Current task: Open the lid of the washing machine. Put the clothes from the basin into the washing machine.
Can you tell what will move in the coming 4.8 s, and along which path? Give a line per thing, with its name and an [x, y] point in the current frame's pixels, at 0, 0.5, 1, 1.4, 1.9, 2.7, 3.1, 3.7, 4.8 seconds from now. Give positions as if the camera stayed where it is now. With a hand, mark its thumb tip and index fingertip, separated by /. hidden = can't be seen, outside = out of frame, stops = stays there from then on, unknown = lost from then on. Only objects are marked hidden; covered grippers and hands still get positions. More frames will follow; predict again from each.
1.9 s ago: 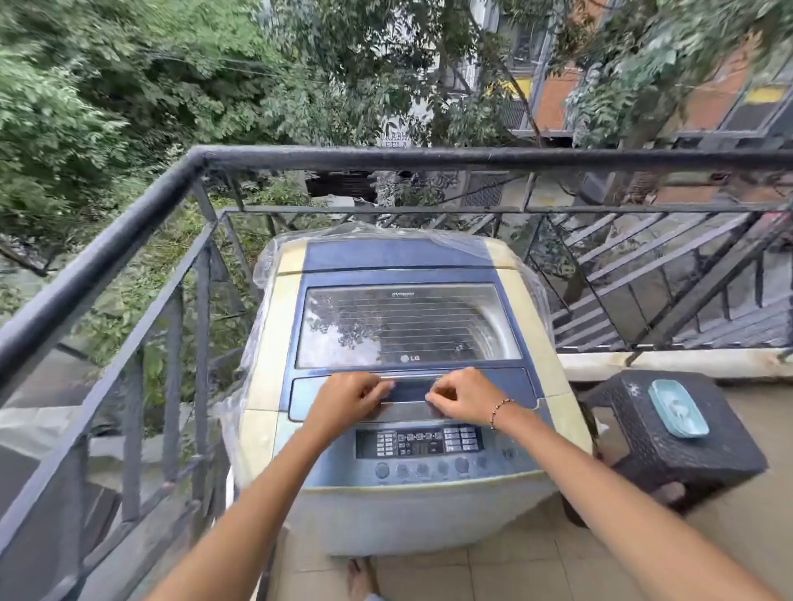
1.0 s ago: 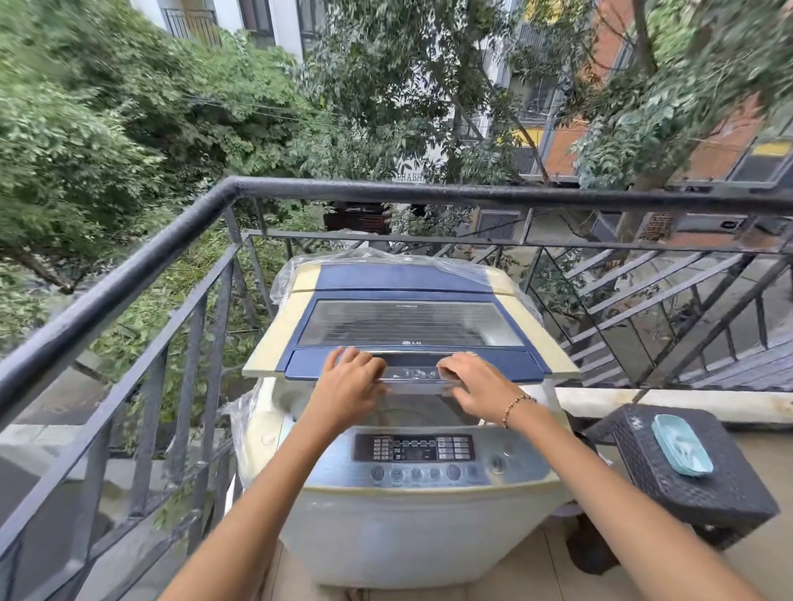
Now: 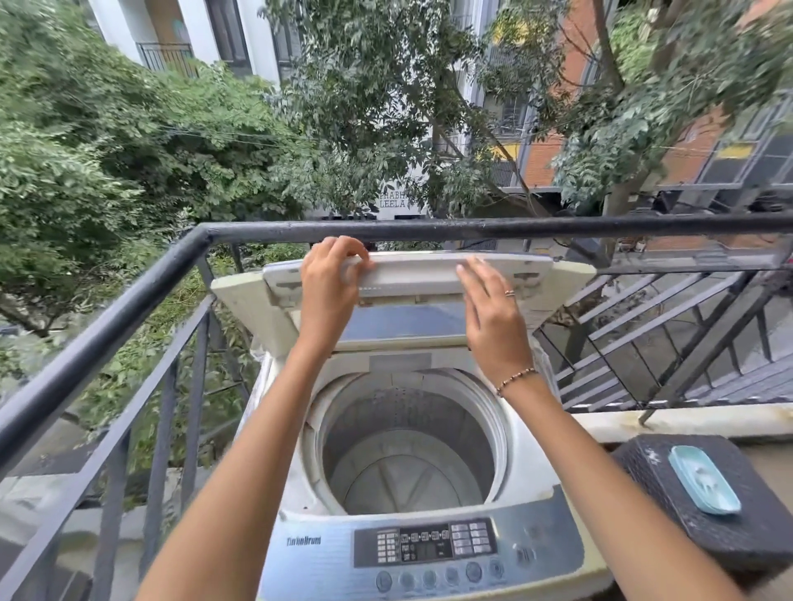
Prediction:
washing machine lid with window: [406, 304] [402, 282] [402, 283] [401, 282] [402, 283] [400, 282] [401, 280] [388, 303] [388, 303]
left hand: [365, 260]/[363, 254] [359, 215]/[353, 214] [357, 213]/[355, 203] [352, 211]/[355, 200] [353, 211]/[355, 198] [347, 228]/[342, 205] [348, 236]/[336, 210] [412, 327]/[414, 307] [576, 434]/[573, 431]
right hand: [474, 295]/[466, 261] [468, 251]/[449, 209] [457, 235]/[441, 194] [456, 236]/[437, 192] [456, 244]/[439, 195] [459, 257]/[442, 204] [459, 263]/[450, 212] [497, 312]/[493, 276] [613, 445]/[607, 438]

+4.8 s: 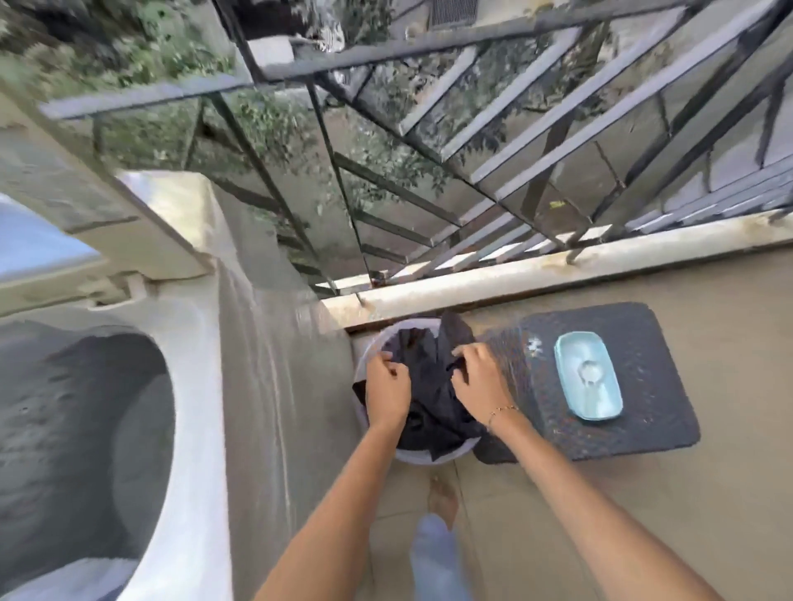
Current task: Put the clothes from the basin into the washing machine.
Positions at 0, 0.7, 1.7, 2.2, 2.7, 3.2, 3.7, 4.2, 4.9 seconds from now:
large black garment: [428, 390] [424, 381] [416, 396] [411, 404] [415, 403] [437, 388] [408, 333] [60, 376] [166, 478]
left hand: [395, 367]/[396, 358] [399, 391]/[403, 401] unknown
right hand: [456, 368]/[454, 353] [430, 394]/[436, 384] unknown

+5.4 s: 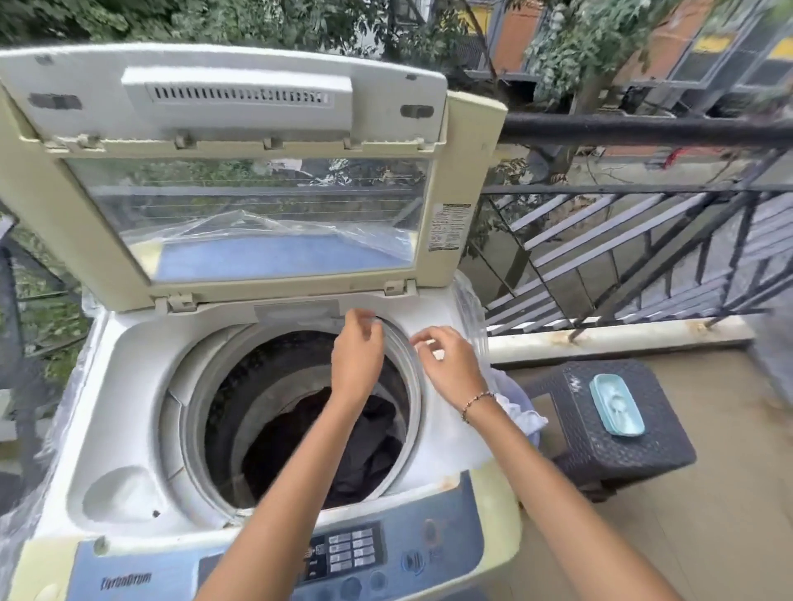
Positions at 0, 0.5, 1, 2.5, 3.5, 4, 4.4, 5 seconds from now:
white fluffy towel: [523, 418] [523, 418] [523, 418] [510, 412] [561, 342] [409, 318] [335, 394] [357, 427]
left hand: [376, 321]/[374, 315] [556, 309]/[550, 301] [499, 403]/[490, 398] [501, 400]/[500, 404] [542, 301]/[543, 305] [366, 272]/[378, 281] [286, 348]/[280, 357] [380, 323]/[383, 326]
right hand: [422, 344]/[409, 344] [559, 338]/[551, 339] [523, 409]/[519, 413] [532, 406]/[526, 419] [581, 329]/[562, 329] [440, 279]/[431, 274] [358, 346]/[368, 346] [428, 326]/[416, 327]

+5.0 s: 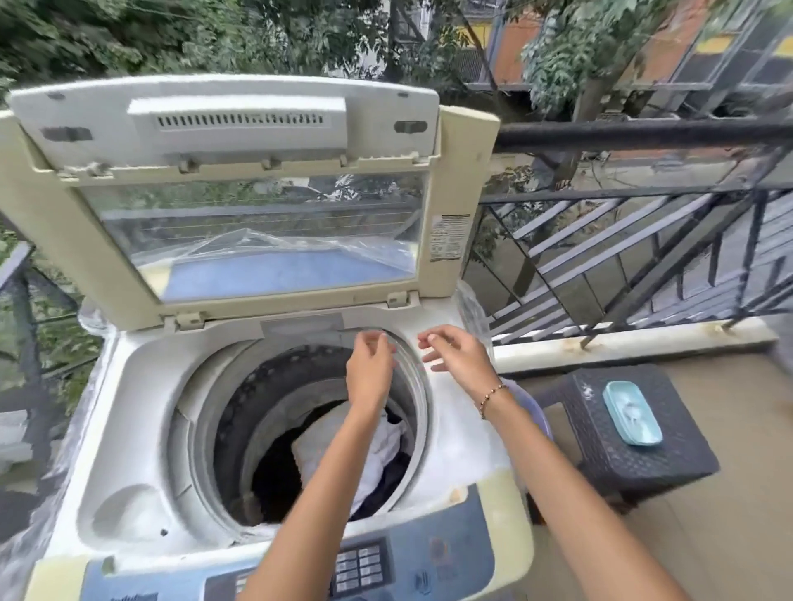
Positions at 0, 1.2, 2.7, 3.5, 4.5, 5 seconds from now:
white smooth garment: hidden [479, 439] [486, 452] [535, 380] [332, 389] [346, 445]
left hand: [382, 335]/[386, 338] [481, 452]/[482, 457] [481, 412]/[487, 416] [540, 336]/[524, 331] [277, 369]/[280, 351] [316, 379]/[309, 341]
right hand: [431, 337]/[419, 339] [504, 448]/[507, 435] [516, 405]/[494, 425] [574, 346]/[578, 340] [332, 361]/[348, 344] [364, 389]/[358, 384]

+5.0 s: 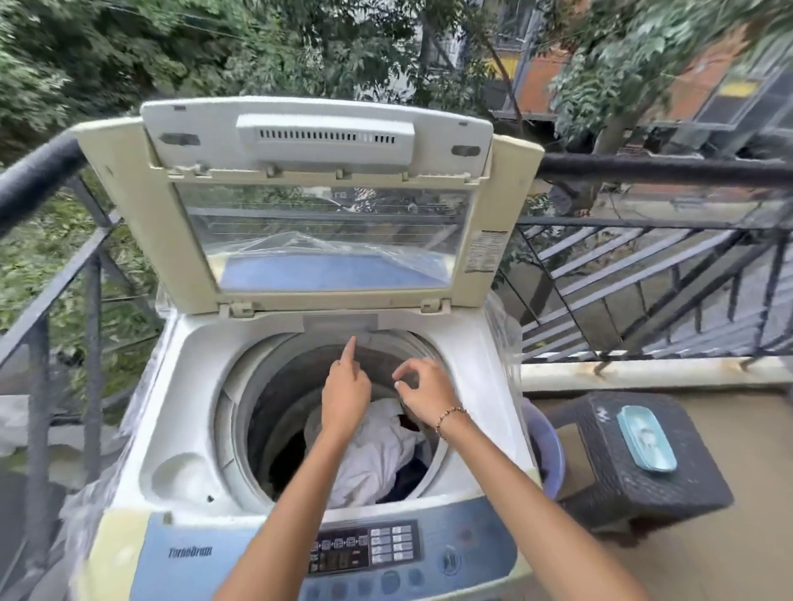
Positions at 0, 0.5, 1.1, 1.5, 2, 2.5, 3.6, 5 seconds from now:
pink patterned cloth: [507, 444] [507, 444] [507, 444] [507, 444] [492, 432] [504, 452] [565, 383] [369, 449]
left hand: [356, 371]/[350, 336] [511, 331]/[513, 325] [547, 387]/[538, 390] [499, 429]/[502, 429] [483, 450]/[488, 454] [500, 434]/[494, 434] [555, 351]/[534, 369] [346, 389]/[342, 393]
right hand: [400, 384]/[394, 379] [534, 350]/[527, 348] [578, 387]/[574, 393] [538, 435]/[529, 435] [496, 450]/[505, 427] [515, 461]/[505, 446] [591, 374]/[567, 372] [403, 394]/[398, 387]

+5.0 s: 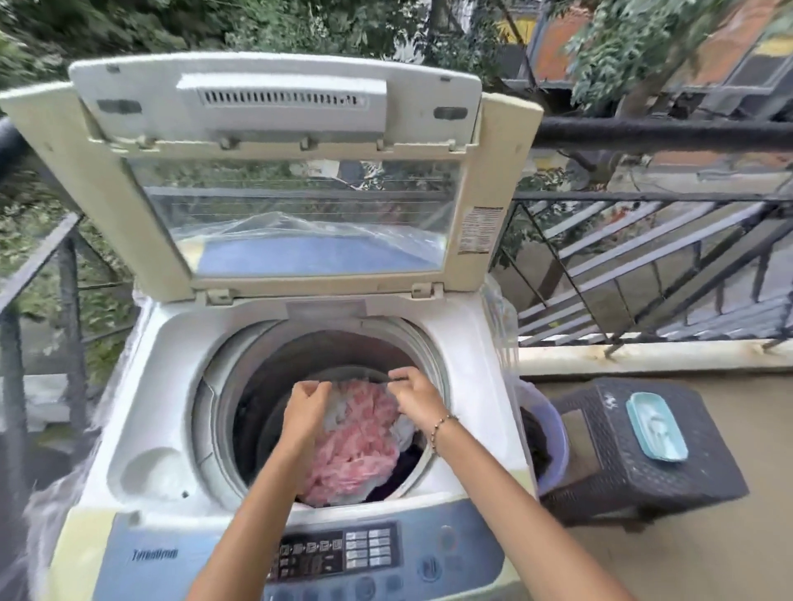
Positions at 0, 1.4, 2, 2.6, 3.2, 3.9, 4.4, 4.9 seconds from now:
bunch of dark grey clothes with a white piece: [535, 444] [535, 444] [514, 421] [529, 417] [539, 422] [588, 393] [624, 328] [436, 324]
left hand: [328, 380]/[326, 384] [508, 440]/[497, 452] [484, 445]/[475, 448] [491, 422]/[495, 435] [508, 412]/[518, 422] [560, 366]/[551, 383] [565, 296]/[568, 302] [385, 273]/[387, 294]
right hand: [389, 386]/[385, 377] [539, 429]/[534, 431] [515, 438]/[513, 446] [525, 441]/[530, 440] [535, 432]/[529, 430] [574, 399]/[558, 406] unknown

